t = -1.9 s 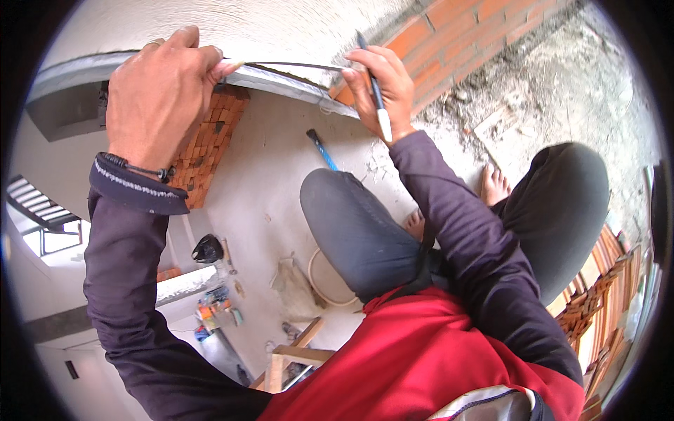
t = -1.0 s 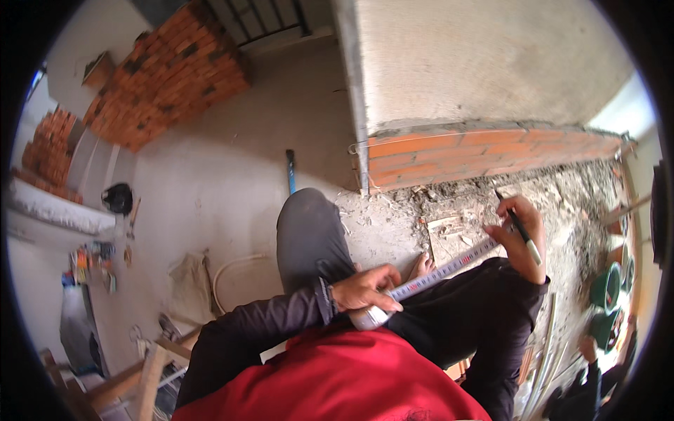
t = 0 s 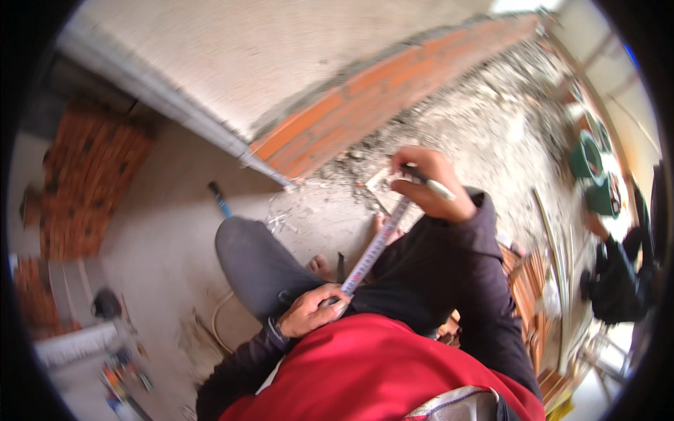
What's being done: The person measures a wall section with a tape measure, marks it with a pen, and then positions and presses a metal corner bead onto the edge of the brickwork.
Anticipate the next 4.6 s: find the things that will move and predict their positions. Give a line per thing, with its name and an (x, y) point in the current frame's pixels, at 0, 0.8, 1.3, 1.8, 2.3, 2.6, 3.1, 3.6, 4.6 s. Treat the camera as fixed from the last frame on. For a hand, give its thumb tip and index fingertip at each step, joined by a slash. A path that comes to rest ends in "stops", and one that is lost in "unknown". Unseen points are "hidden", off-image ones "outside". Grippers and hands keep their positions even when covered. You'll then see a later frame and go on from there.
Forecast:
tape measure: (333, 301) (327, 291) (334, 258) (348, 261) (310, 267) (306, 255) (307, 271) (312, 263) (357, 269)
black pen with white cap: (427, 182) (396, 187) (388, 215) (361, 179) (347, 230) (348, 242) (352, 240) (403, 213) (450, 204)
left hand: (341, 307)/(346, 302) (341, 303)/(332, 297) (360, 270)/(324, 220) (339, 263)/(352, 200) (316, 265)/(337, 215) (327, 236)/(325, 245) (318, 246)/(317, 258) (301, 242)/(320, 262) (332, 219)/(364, 230)
right hand: (398, 186)/(400, 172) (385, 192)/(385, 177) (355, 202)/(357, 200) (374, 204)/(384, 211) (358, 246)/(359, 242) (358, 253)/(364, 244) (375, 237)/(376, 234) (424, 210)/(411, 198) (459, 231)/(440, 235)

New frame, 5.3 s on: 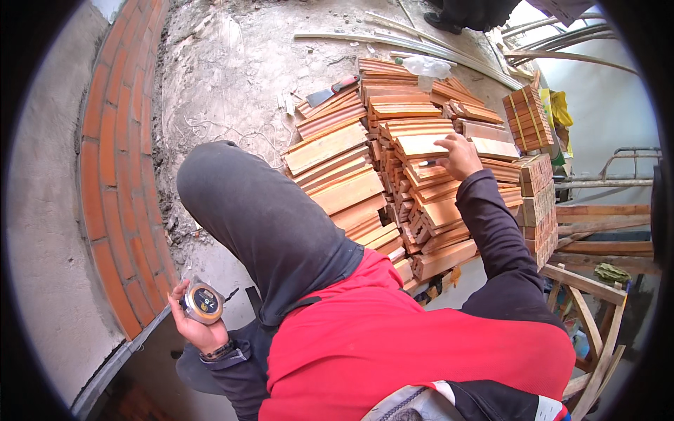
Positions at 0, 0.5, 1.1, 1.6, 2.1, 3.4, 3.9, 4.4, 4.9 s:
tape measure: (202, 301) (283, 251) (459, 197) hidden hidden hidden hidden hidden hidden
putty knife with red and black handle: (331, 91) (331, 91) (331, 91) (331, 91) (338, 55) (103, 415) outside outside outside
left hand: (167, 299)/(178, 286) (270, 289)/(256, 219) (163, 315)/(162, 309) (205, 371)/(197, 375) (196, 375)/(188, 384) (208, 405)/(199, 417) (82, 398)/(84, 395) (79, 390)/(85, 388) (80, 390)/(86, 390)
right hand: (439, 154)/(436, 145) (301, 302)/(270, 207) (449, 185)/(444, 165) (362, 75)/(358, 71) (336, 57)/(355, 49) (96, 385)/(73, 386) unknown

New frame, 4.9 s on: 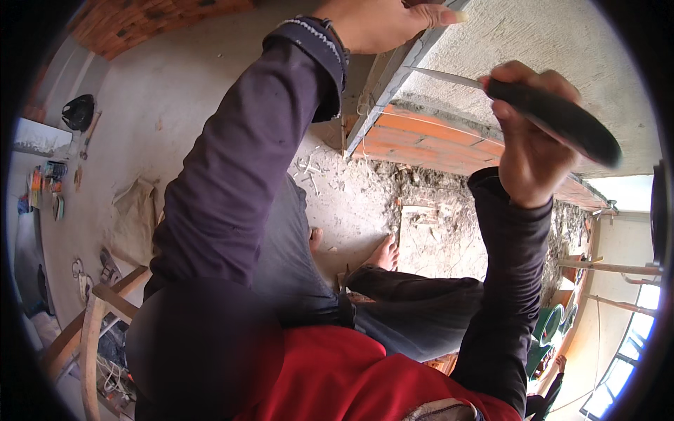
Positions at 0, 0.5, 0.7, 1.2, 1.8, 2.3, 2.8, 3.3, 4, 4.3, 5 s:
putty knife with red and black handle: (497, 89) (440, 102) (440, 103) (437, 115) (418, 118) (418, 124) (365, 200) (379, 219) stops
left hand: (458, 16)/(420, 3) (465, 18)/(427, 8) (463, 17)/(426, 6) (464, 19)/(426, 8) (463, 19)/(429, 7) (462, 18)/(430, 8) (347, 76)/(352, 75) (361, 95)/(355, 92) (351, 88)/(351, 90) (363, 88)/(371, 91) (346, 86)/(348, 86)
right hand: (487, 102)/(530, 70) (437, 109)/(448, 87) (436, 109)/(451, 90) (433, 126)/(453, 112) (417, 130)/(432, 115) (412, 133)/(424, 118) (367, 208)/(361, 197) (358, 163)/(360, 159) (388, 107)/(376, 114) (387, 100)/(381, 108) (405, 109)/(401, 116)

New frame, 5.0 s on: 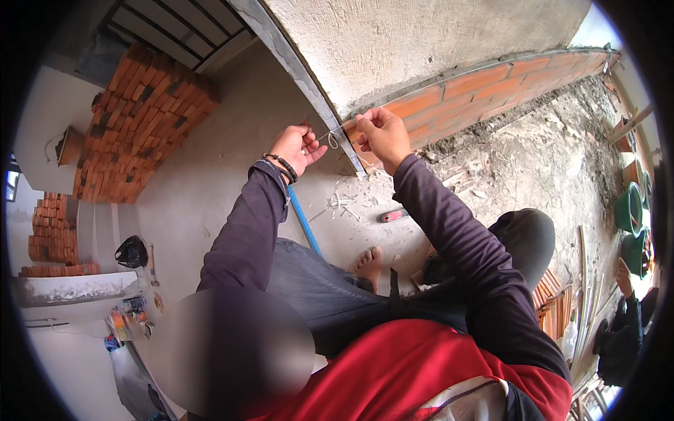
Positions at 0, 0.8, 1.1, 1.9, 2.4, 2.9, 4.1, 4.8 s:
white guide string with loop: (333, 134) (324, 124) (323, 125) (324, 124) (323, 124) (322, 121) (320, 121) (325, 110)
left hand: (308, 129)/(309, 129) (294, 120)/(294, 123) (292, 121)/(292, 123) (291, 121)/(289, 123) (285, 117)/(287, 117) (292, 102)/(295, 103) (301, 82)/(314, 88) (309, 89)/(316, 86)
right hand: (358, 115)/(360, 122) (357, 103)/(354, 110) (353, 105)/(350, 111) (350, 104)/(347, 110) (348, 106)/(345, 111) (361, 101)/(359, 105) (360, 88)/(364, 99) (331, 88)/(329, 81)

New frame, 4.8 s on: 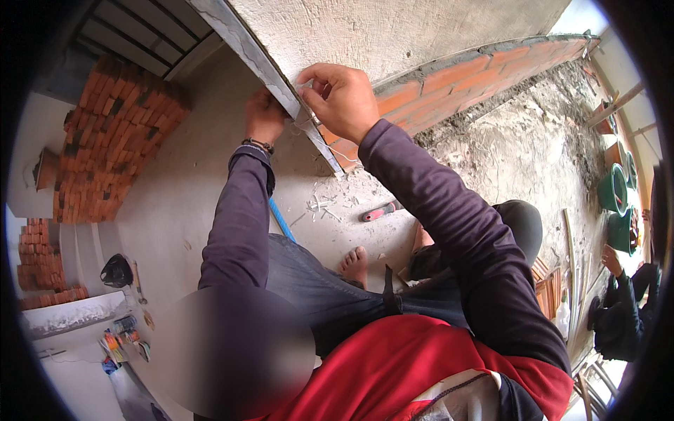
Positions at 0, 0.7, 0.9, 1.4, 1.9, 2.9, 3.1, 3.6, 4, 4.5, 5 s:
left hand: (280, 93)/(288, 88) (276, 94)/(287, 88) (277, 94)/(288, 89) (277, 93)/(285, 88) (275, 94)/(284, 87) (275, 95)/(282, 86) (275, 93)/(284, 86) (279, 91)/(283, 87) (284, 87)/(289, 84) (284, 84)/(288, 79) (288, 93)/(290, 74)
right hand: (304, 91)/(302, 83) (304, 95)/(295, 89) (305, 95)/(295, 90) (304, 98)/(294, 90) (306, 98)/(296, 91) (299, 98)/(311, 106) (300, 97)/(309, 103) (299, 102)/(310, 111) stops

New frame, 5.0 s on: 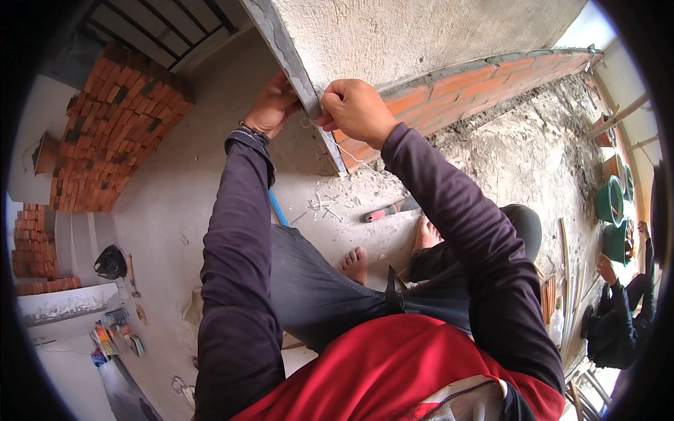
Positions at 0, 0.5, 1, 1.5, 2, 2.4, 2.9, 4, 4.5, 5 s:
white guide string with loop: (310, 121) (315, 124) (327, 122) (323, 125) (322, 121) (319, 124) (320, 124) (315, 129) (309, 128) (304, 128)
left hand: (302, 89)/(304, 71) (301, 90)/(303, 80) (304, 110)/(308, 124) (299, 112)/(301, 114) (299, 110)/(299, 112) (299, 114)/(300, 119) (300, 113)/(300, 121) (297, 110)/(301, 116) (296, 110)/(301, 110) (300, 115)/(307, 110)
right hand: (324, 98)/(323, 111) (327, 105)/(323, 117) (330, 107)/(331, 121) (334, 115)/(336, 127) (334, 118)/(336, 128) (331, 118)/(333, 130) (331, 116)/(332, 127) (326, 124)/(327, 135) (316, 127)/(321, 137) (310, 127)/(309, 140)

